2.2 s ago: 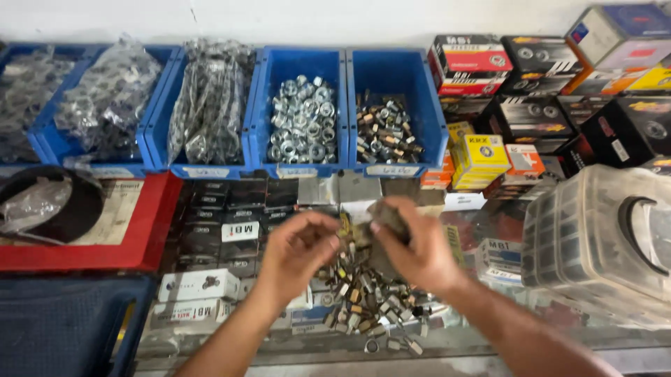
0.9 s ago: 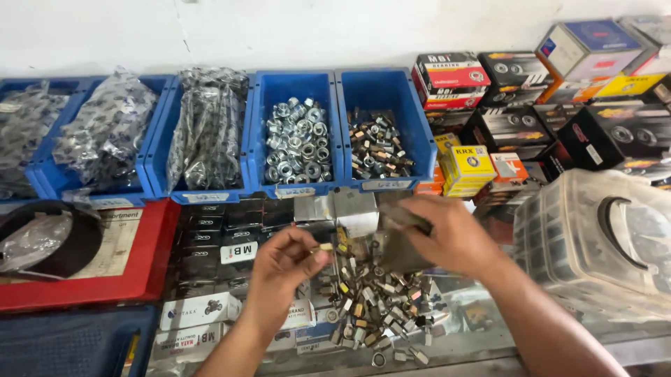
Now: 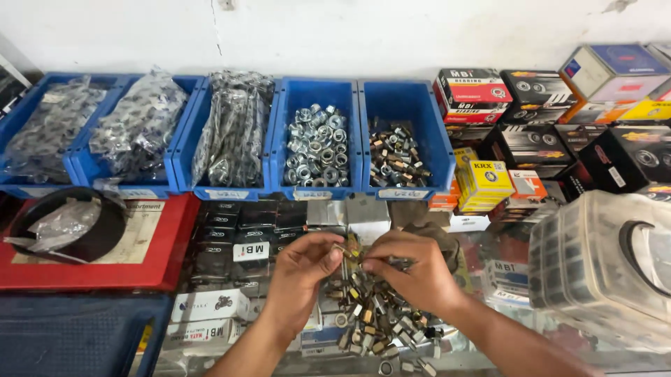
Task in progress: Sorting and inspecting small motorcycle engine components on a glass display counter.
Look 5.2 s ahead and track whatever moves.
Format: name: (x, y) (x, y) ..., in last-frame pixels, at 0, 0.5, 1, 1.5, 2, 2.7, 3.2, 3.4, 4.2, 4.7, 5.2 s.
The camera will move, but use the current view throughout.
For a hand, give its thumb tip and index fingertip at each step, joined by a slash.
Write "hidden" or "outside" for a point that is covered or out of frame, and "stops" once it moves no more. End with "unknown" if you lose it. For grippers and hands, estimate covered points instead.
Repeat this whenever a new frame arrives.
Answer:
brass hex threaded adapter: (344, 250) (354, 258) (367, 270) (361, 268) stops
left hand: (340, 258)/(340, 241) (352, 269)/(353, 255) (360, 279)/(360, 268) (354, 277)/(357, 265) (351, 275)/(353, 268) (358, 281)/(353, 267) stops
right hand: (367, 267)/(366, 262) (372, 262)/(365, 252) (377, 261)/(366, 260) (374, 277)/(365, 260) (374, 271)/(370, 253) (372, 280)/(372, 259) (373, 280)/(376, 266) (373, 280)/(375, 258) (373, 279)/(372, 262) (383, 263)/(382, 266) (376, 273)/(367, 258)

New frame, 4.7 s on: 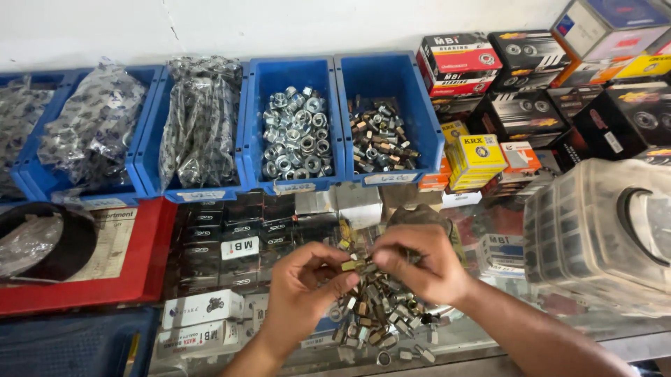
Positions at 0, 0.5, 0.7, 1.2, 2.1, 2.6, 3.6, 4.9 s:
grey-brown cleaning rag: (421, 220) (421, 220) (421, 220) (421, 220) (421, 220) (415, 219) (407, 126) (378, 251)
brass hex threaded adapter: (351, 265) (352, 263) (349, 258) (351, 260) (344, 256) (349, 254) (342, 243) (362, 263)
left hand: (357, 284)/(349, 267) (354, 281)/(348, 262) (350, 275)/(342, 257) (351, 275)/(347, 258) (347, 272)/(341, 255) (351, 271)/(349, 250) (346, 250)/(347, 245) (362, 279)/(366, 273)
right hand: (377, 259)/(376, 260) (370, 269)/(360, 254) (379, 264)/(369, 255) (372, 268)/(364, 252) (461, 157)/(448, 125) (441, 229)/(432, 207) (448, 134)/(440, 111) (371, 254)/(371, 251)

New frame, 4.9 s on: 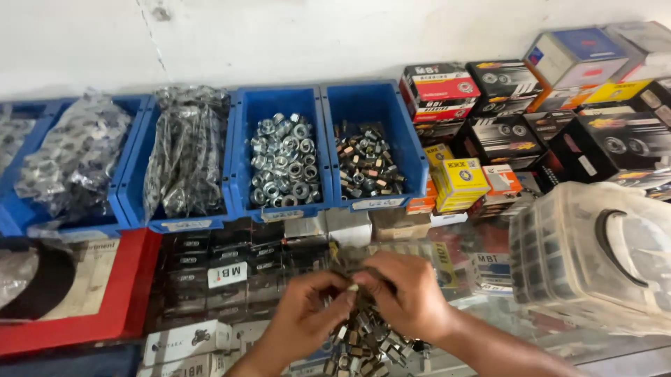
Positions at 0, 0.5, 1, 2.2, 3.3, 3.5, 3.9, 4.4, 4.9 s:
grey-brown cleaning rag: (367, 276) (356, 266) (404, 214) (352, 310) (381, 267) (376, 280) (415, 138) (342, 276) (377, 273)
left hand: (353, 304)/(357, 298) (354, 295)/(352, 300) (343, 283)/(347, 269) (357, 304)/(346, 264) (352, 283)/(342, 276) (348, 293)/(347, 281) (315, 320)/(310, 309) (336, 287)/(339, 272) (341, 292)/(340, 261)
right hand: (361, 280)/(360, 276) (371, 284)/(362, 276) (403, 225)/(402, 220) (382, 312)/(360, 291) (376, 283)/(381, 281) (392, 288)/(377, 264) (429, 164)/(420, 147) (362, 285)/(356, 270) (387, 274)/(394, 254)

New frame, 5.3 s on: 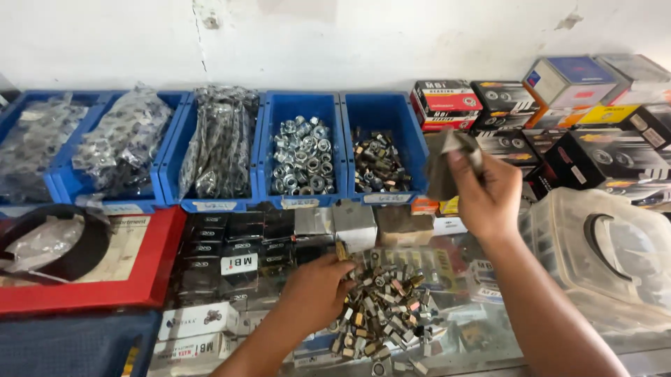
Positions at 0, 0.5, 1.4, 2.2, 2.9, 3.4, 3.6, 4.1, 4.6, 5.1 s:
grey-brown cleaning rag: (449, 162) (381, 236) (350, 277) (343, 277) (338, 272) (370, 133) (387, 112) (339, 311) (397, 124) (366, 219)
left hand: (347, 286)/(352, 269) (335, 298)/(343, 287) (340, 294)/(352, 273) (342, 275)/(350, 276) (333, 258)/(361, 267) (313, 281)/(313, 265) (294, 292)/(303, 273) (350, 309)/(358, 290) (347, 269)/(352, 248) (348, 268)/(343, 259)
right hand: (455, 157)/(457, 179) (387, 237)/(397, 243) (375, 284)/(352, 255) (367, 280)/(357, 260) (350, 260)/(349, 244) (373, 136)/(389, 143) (391, 129)/(392, 127) (358, 307)/(346, 285) (405, 141)/(415, 136) (400, 231)/(372, 211)

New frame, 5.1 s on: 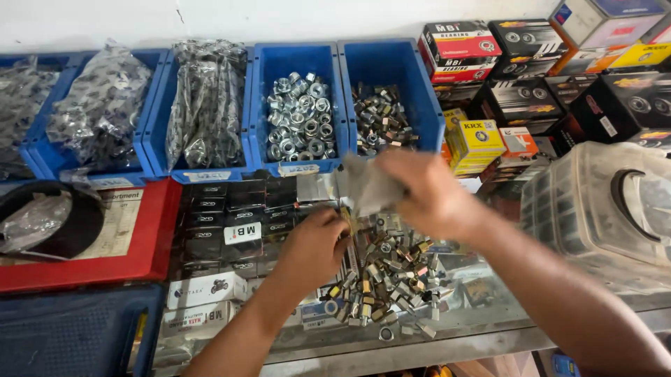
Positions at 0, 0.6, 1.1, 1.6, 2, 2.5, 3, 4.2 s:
grey-brown cleaning rag: (369, 186) (348, 260) (405, 117) (367, 231) (369, 263) (405, 197) (406, 185) (407, 207)
left hand: (352, 237)/(346, 228) (350, 252)/(344, 233) (355, 247)/(369, 229) (361, 239)/(367, 240) (352, 268)/(375, 244) (366, 144)/(374, 145) (369, 214)/(375, 209) (394, 199)/(386, 199)
right hand: (406, 197)/(375, 177) (372, 251)/(350, 242) (426, 130)/(411, 93) (390, 243)/(359, 204) (403, 268)/(357, 228) (409, 220)/(391, 184) (407, 202)/(411, 202) (403, 208)/(399, 211)

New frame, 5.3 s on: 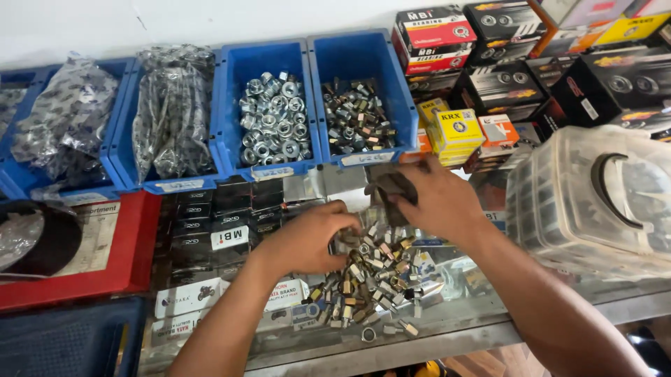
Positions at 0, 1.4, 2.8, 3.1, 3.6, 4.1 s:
grey-brown cleaning rag: (390, 193) (367, 235) (408, 177) (422, 176) (450, 161) (400, 184)
left hand: (344, 262)/(355, 237) (361, 227)/(369, 218) (402, 174)/(399, 197) (405, 165)/(401, 193) (356, 164)/(355, 153) (351, 160)/(349, 142)
right hand: (398, 204)/(399, 173) (370, 237)/(374, 226) (402, 182)/(406, 174) (405, 175)/(413, 197) (445, 153)/(443, 186) (391, 186)/(399, 196)

